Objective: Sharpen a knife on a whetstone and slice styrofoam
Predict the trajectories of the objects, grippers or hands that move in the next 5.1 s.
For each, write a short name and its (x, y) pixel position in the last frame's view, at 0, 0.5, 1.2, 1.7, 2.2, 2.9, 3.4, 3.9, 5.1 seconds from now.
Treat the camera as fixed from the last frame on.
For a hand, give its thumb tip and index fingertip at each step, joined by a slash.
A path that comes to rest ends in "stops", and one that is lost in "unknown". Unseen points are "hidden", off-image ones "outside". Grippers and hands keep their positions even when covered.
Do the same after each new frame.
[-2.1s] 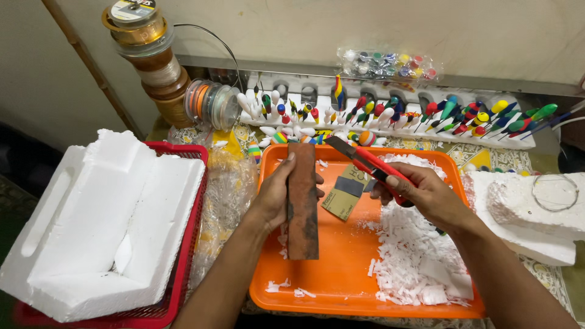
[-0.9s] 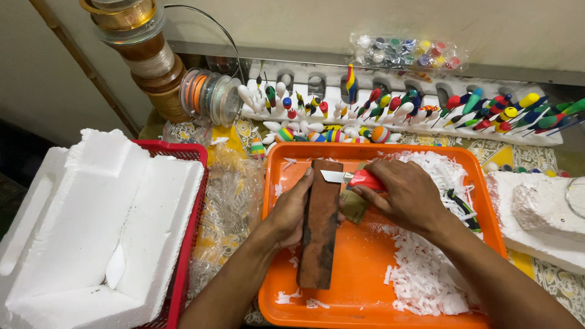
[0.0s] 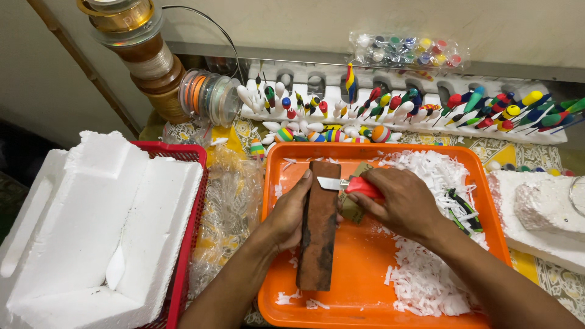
left hand: (313, 175)/(332, 182) (312, 178)/(326, 177) (311, 181)/(322, 176) (314, 181)/(331, 187) (325, 180)/(326, 189) (325, 184)/(323, 189) (319, 169)/(326, 189) (300, 166)/(338, 200) (299, 166)/(335, 194)
right hand: (352, 196)/(360, 181) (349, 201)/(355, 185) (351, 196)/(357, 187) (352, 198)/(359, 187) (357, 195)/(364, 181) (351, 204)/(359, 192) (353, 198)/(361, 188) (351, 206)/(359, 193) (352, 207)/(361, 195)

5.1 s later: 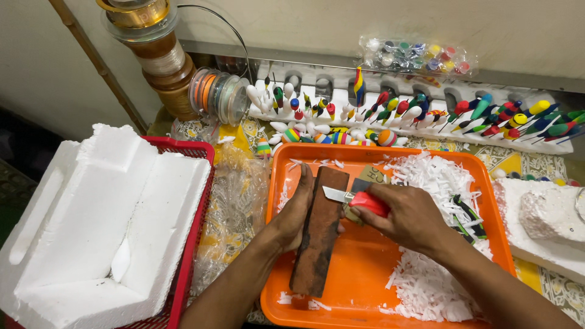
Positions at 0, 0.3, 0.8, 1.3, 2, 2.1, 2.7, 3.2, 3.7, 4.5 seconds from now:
red utility knife: (367, 202) (368, 203) (375, 194) (368, 201) (376, 194) (370, 201) (369, 202) (375, 194) (388, 203) (379, 208)
right hand: (356, 209)/(365, 198) (357, 209)/(365, 198) (364, 201)/(372, 189) (357, 209)/(365, 198) (366, 200)/(372, 190) (360, 206)/(365, 198) (358, 209)/(365, 201) (365, 198)/(370, 193) (376, 194)/(377, 214) (354, 201)/(377, 227)

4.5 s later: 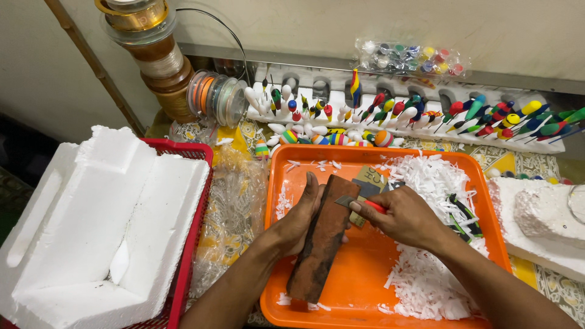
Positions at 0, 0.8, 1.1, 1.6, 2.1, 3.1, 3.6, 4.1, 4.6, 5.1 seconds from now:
red utility knife: (377, 207) (374, 211) (373, 210) (378, 204) (383, 197) (382, 200) (375, 209) (381, 201) (383, 198) (371, 214)
left hand: (313, 173)/(347, 202) (316, 178)/(347, 207) (316, 180)/(345, 209) (316, 179)/(343, 210) (316, 183)/(342, 213) (315, 187)/(343, 213) (315, 179)/(343, 210) (314, 184)/(343, 211) stops
right hand: (352, 200)/(375, 226) (352, 207)/(378, 230) (350, 203)/(377, 229) (352, 196)/(377, 225) (359, 190)/(382, 220) (356, 194)/(381, 222) (353, 205)/(383, 228) (359, 197)/(381, 224) (360, 190)/(384, 218) (346, 213)/(380, 232)

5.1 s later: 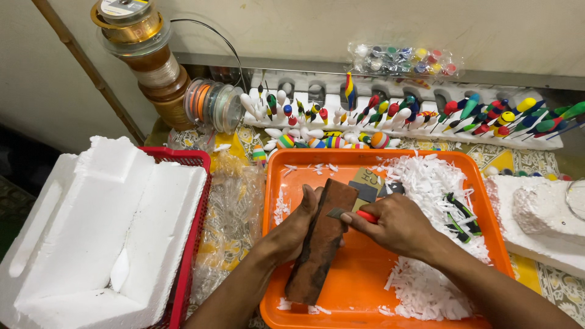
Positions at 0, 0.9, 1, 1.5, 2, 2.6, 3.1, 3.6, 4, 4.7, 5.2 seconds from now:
red utility knife: (368, 217) (373, 214) (379, 202) (374, 213) (382, 200) (380, 201) (375, 208) (373, 211) (374, 210) (375, 194) (374, 198)
left hand: (307, 190)/(339, 216) (309, 184)/(342, 211) (309, 185)/(341, 211) (309, 185)/(342, 214) (308, 185)/(339, 213) (307, 181)/(341, 212) (307, 183)/(346, 210) (306, 182)/(343, 214) (305, 182)/(338, 213) (291, 174)/(343, 194) (288, 174)/(344, 194)
right hand: (343, 215)/(378, 234) (349, 211)/(379, 230) (356, 198)/(381, 224) (350, 210)/(380, 232) (360, 194)/(384, 222) (359, 197)/(381, 224) (352, 203)/(379, 229) (349, 205)/(379, 232) (350, 205)/(379, 231) (355, 201)/(366, 183) (351, 202)/(370, 198)

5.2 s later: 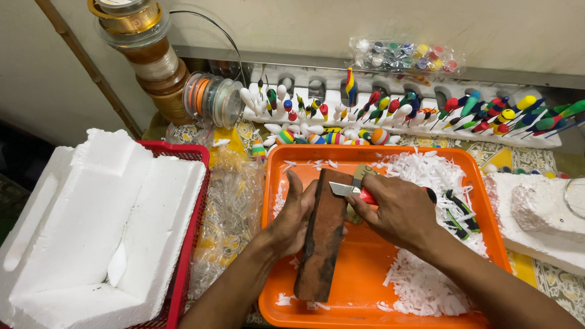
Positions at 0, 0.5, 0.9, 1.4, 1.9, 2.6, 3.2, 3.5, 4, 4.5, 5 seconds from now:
reddish-brown whetstone: (324, 235) (324, 235) (322, 235) (322, 236) (322, 237) (323, 238) (324, 237) (323, 236) (285, 220) (235, 224) (236, 224)
red utility knife: (374, 195) (377, 193) (369, 205) (379, 191) (373, 197) (379, 192) (382, 190) (371, 206) (422, 206) (467, 253) (471, 249)
small white styrofoam piece: hidden hidden hidden hidden hidden hidden hidden hidden (486, 320) (486, 320) (488, 308)
left hand: (289, 170)/(344, 191) (286, 169)/(344, 193) (285, 169)/(341, 193) (286, 169)/(344, 191) (286, 169)/(344, 192) (285, 170)/(342, 194) (285, 170)/(344, 196) (284, 168)/(340, 188) (317, 197)/(285, 170) (253, 199)/(221, 173) (251, 200)/(229, 180)
right hand: (352, 199)/(370, 194) (357, 194)/(374, 193) (346, 205)/(362, 206) (357, 193)/(374, 191) (351, 197)/(367, 198) (356, 194)/(373, 193) (358, 189)/(377, 192) (349, 211)/(363, 208) (400, 214)/(415, 208) (454, 281)/(469, 268) (450, 274)/(464, 260)

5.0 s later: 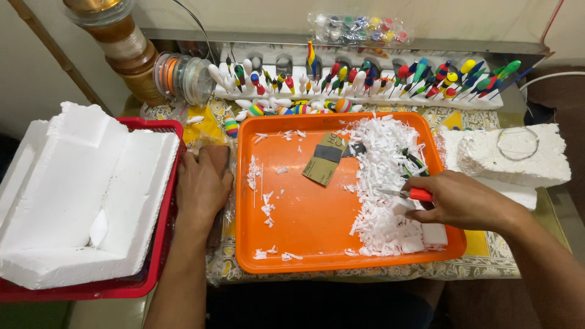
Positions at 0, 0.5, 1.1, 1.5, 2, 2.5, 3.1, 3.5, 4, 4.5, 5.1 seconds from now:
red utility knife: (422, 195) (366, 171) (350, 177) (346, 191) (349, 204) (336, 208) (337, 209) (343, 208) (350, 207) (357, 206) (334, 203)
small white styrofoam piece: (407, 209) (333, 184) (311, 186) (292, 199) (297, 204) (294, 204) (294, 204) (296, 204) (297, 204) (297, 204) (277, 174)
left hand: (228, 172)/(206, 155) (341, 197)/(337, 169) (316, 201)/(312, 180) (298, 209)/(297, 190) (301, 222)/(302, 199) (299, 223)/(305, 204) (299, 222)/(306, 206) (301, 222)/(305, 207) (301, 222)/(306, 206) (300, 222)/(303, 206) (286, 192)/(286, 172)
right hand: (406, 218)/(418, 206) (344, 186)/(346, 189) (327, 195)/(326, 191) (339, 198)/(340, 193) (340, 208)/(341, 200) (319, 212)/(323, 210) (320, 214)/(327, 213) (325, 213)/(334, 212) (332, 214)/(343, 212) (341, 213)/(351, 211) (324, 209)/(329, 196)

